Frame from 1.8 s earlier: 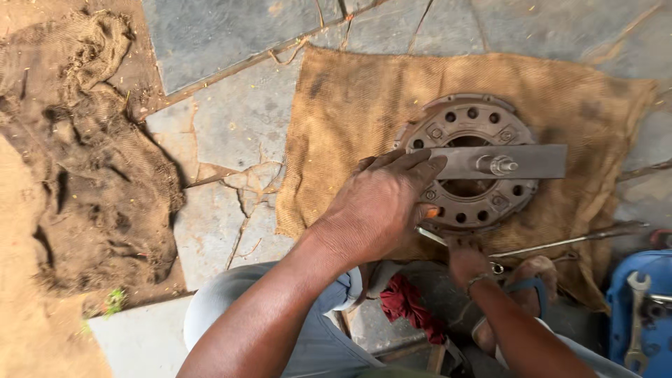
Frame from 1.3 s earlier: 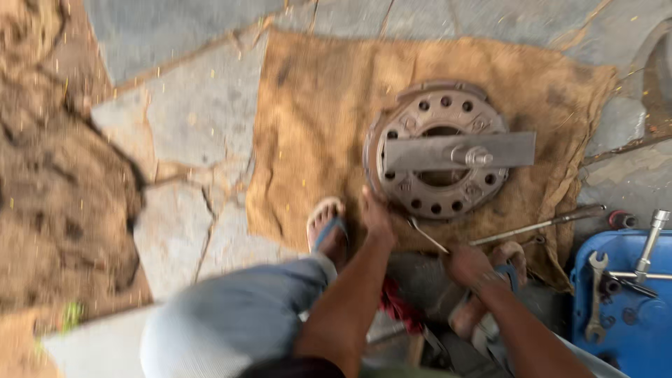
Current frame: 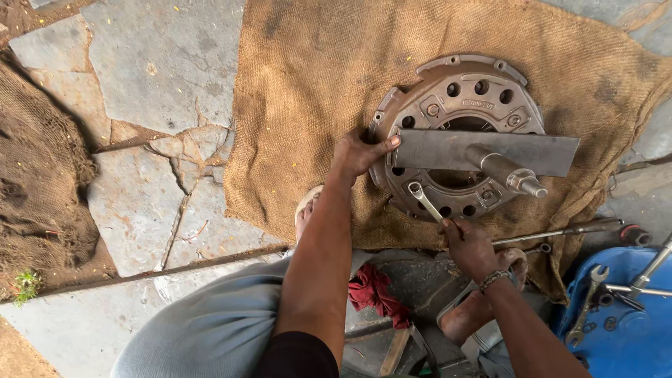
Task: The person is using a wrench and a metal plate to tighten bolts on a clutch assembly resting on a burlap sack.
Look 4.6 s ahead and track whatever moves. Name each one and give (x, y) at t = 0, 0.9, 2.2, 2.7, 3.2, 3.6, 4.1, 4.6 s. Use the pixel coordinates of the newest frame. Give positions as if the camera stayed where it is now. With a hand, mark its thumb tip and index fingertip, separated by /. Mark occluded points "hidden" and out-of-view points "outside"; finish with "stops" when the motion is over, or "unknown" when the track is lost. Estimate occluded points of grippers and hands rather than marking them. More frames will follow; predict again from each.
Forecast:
silver ring wrench: (435, 213) (428, 216) (450, 165) (418, 169) (390, 158) (455, 164) (420, 169) (392, 145)
left hand: (399, 142)/(369, 129) (411, 121)/(378, 108) (433, 110)/(417, 89) (445, 113)/(416, 98) (437, 109)/(417, 102) (431, 113)/(413, 95) (440, 105)/(420, 94) (438, 109)/(412, 102)
right hand: (444, 222)/(443, 235) (432, 229)/(427, 232) (463, 192)/(460, 201) (389, 190)/(383, 194) (379, 185)/(375, 176) (464, 197)/(460, 194) (419, 200)/(414, 182) (370, 169)/(371, 162)

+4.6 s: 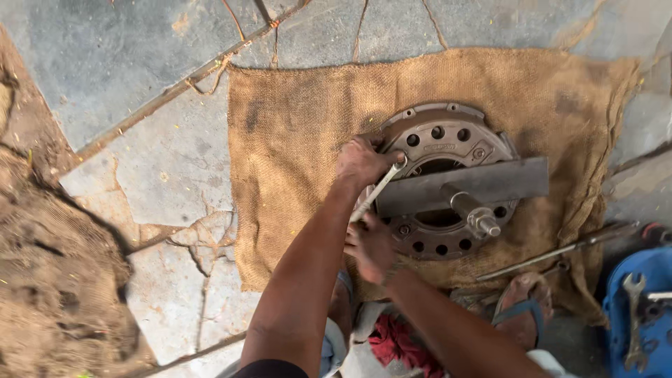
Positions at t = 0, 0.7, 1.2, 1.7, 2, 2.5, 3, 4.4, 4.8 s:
silver ring wrench: (371, 198) (374, 203) (390, 212) (434, 199) (372, 208) (367, 203) (425, 209) (432, 200) (367, 209)
left hand: (401, 161)/(379, 157) (400, 149)/(384, 142) (400, 159)/(381, 150) (397, 160)/(383, 149) (395, 163)/(378, 154) stops
right hand: (354, 226)/(357, 217) (366, 227)/(362, 223) (388, 234)/(385, 227) (441, 228)/(439, 228) (360, 233)/(359, 223) (354, 234)/(355, 225) (446, 233)/(443, 231) (446, 240)/(444, 238) (353, 235)/(350, 228)

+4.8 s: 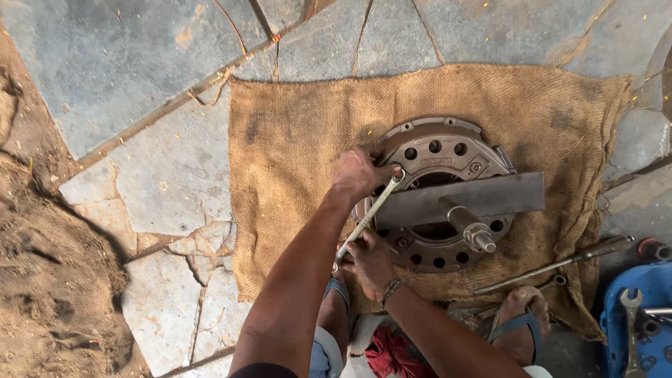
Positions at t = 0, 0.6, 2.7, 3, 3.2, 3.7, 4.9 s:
silver ring wrench: (366, 219) (369, 217) (409, 231) (387, 224) (376, 227) (372, 222) (393, 218)
right hand: (353, 245)/(350, 238) (358, 249)/(358, 247) (419, 268)/(414, 254) (397, 253)/(388, 256) (367, 261)/(372, 247) (358, 256)/(355, 251) (384, 269)/(382, 267)

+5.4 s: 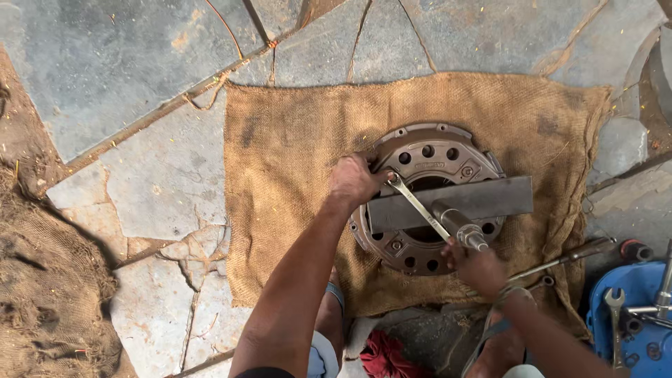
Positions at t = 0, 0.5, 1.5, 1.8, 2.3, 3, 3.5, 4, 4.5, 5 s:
silver ring wrench: (426, 215) (420, 222) (419, 225) (414, 224) (413, 225) (421, 215) (382, 225) (405, 224) (405, 227) (388, 228)
right hand: (450, 251)/(446, 260) (435, 256)/(439, 273) (432, 251)/(425, 261) (422, 248)/(415, 255) (429, 239)/(422, 250) (422, 236)/(422, 244) (381, 243)/(370, 252) (406, 243)/(402, 260) (423, 240)/(407, 255) (396, 246)/(390, 258)

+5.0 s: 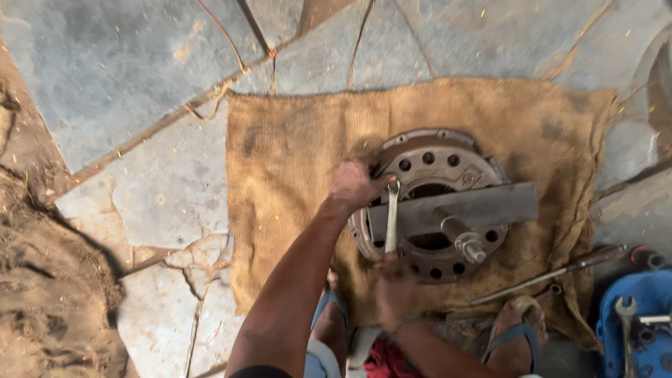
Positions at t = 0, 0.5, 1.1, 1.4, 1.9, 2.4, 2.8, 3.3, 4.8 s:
silver ring wrench: (392, 232) (426, 222) (398, 230) (428, 219) (422, 222) (411, 228) (398, 229) (404, 228) (414, 228)
right hand: (400, 251)/(395, 262) (439, 246)/(438, 258) (388, 256)/(389, 258) (442, 241)/(441, 250) (428, 253)/(432, 266) (415, 249)/(408, 265) (399, 260)/(389, 272) (405, 256)/(398, 273) (435, 250)/(419, 255)

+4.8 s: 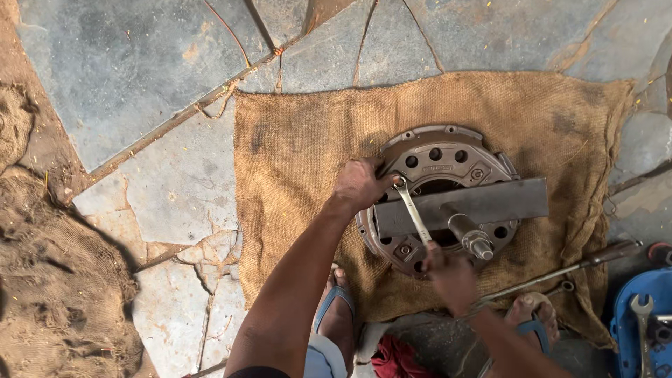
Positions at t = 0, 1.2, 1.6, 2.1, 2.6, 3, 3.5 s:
silver ring wrench: (420, 226) (417, 227) (431, 217) (410, 223) (387, 228) (410, 227) (388, 227)
right hand: (441, 249)/(424, 254) (426, 249)/(422, 270) (454, 251)/(452, 257) (420, 252)/(414, 278) (383, 254)/(368, 274) (417, 248)/(412, 278) (396, 260)/(381, 271)

